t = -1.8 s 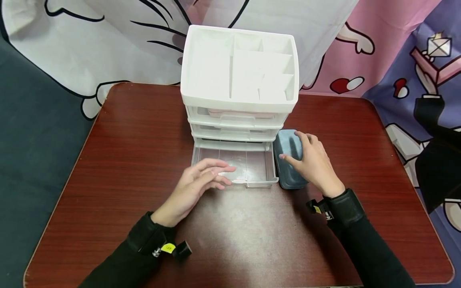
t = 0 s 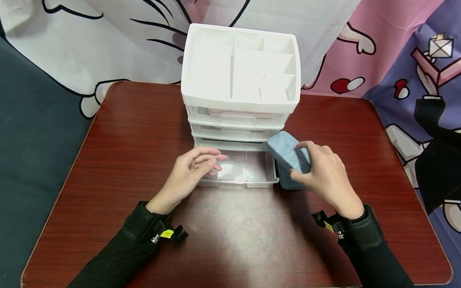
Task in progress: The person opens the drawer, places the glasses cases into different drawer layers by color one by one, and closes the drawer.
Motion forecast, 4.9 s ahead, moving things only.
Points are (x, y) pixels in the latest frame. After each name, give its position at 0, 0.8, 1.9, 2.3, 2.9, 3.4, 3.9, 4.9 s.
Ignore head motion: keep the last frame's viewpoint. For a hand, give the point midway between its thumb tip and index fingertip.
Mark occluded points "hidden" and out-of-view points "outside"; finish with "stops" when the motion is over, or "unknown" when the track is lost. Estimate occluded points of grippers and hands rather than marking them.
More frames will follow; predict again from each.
blue glasses case: (292, 155) (262, 167) (243, 174) (243, 163) (236, 158) (234, 158) (234, 157) (235, 147)
left hand: (212, 157) (227, 165) (239, 175) (234, 168) (233, 160) (229, 161) (234, 179) (239, 161)
right hand: (291, 159) (263, 173) (245, 179) (254, 167) (254, 176) (254, 181) (244, 188) unknown

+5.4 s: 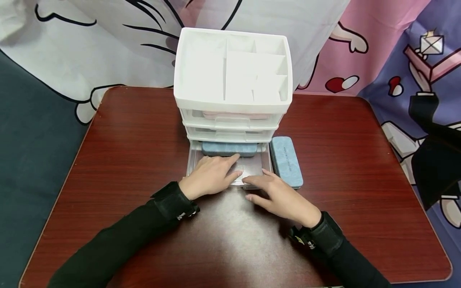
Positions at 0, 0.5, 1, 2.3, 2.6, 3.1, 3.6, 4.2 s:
blue glasses case: (287, 162) (284, 162) (284, 162) (291, 163) (292, 165) (267, 171) (251, 181) (245, 174)
left hand: (235, 164) (232, 178) (234, 181) (237, 181) (238, 177) (247, 170) (245, 183) (239, 177)
right hand: (241, 188) (277, 158) (277, 165) (290, 171) (293, 175) (278, 187) (263, 194) (255, 186)

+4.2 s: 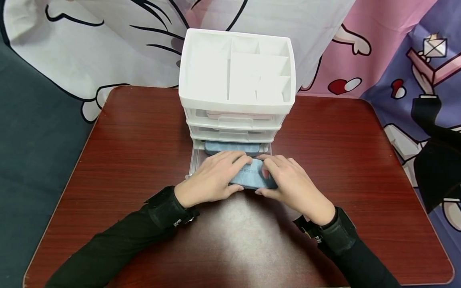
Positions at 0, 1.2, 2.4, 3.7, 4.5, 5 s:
blue glasses case: (248, 173) (237, 164) (236, 165) (232, 161) stops
left hand: (242, 176) (228, 167) (228, 169) (195, 171) (188, 157) (188, 156)
right hand: (257, 186) (260, 172) (257, 176) (264, 165) (265, 160) (264, 158)

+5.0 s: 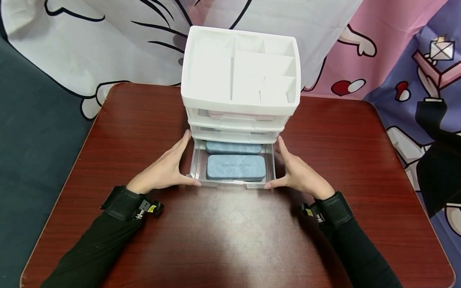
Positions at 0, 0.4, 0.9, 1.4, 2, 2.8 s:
clear plastic drawer: (233, 166) (234, 162) (233, 159) (234, 155) (234, 151) (234, 147)
left hand: (189, 156) (189, 152) (192, 150) (193, 143) (193, 142) (193, 138)
right hand: (267, 160) (266, 156) (265, 154) (264, 149) (263, 147) (264, 144)

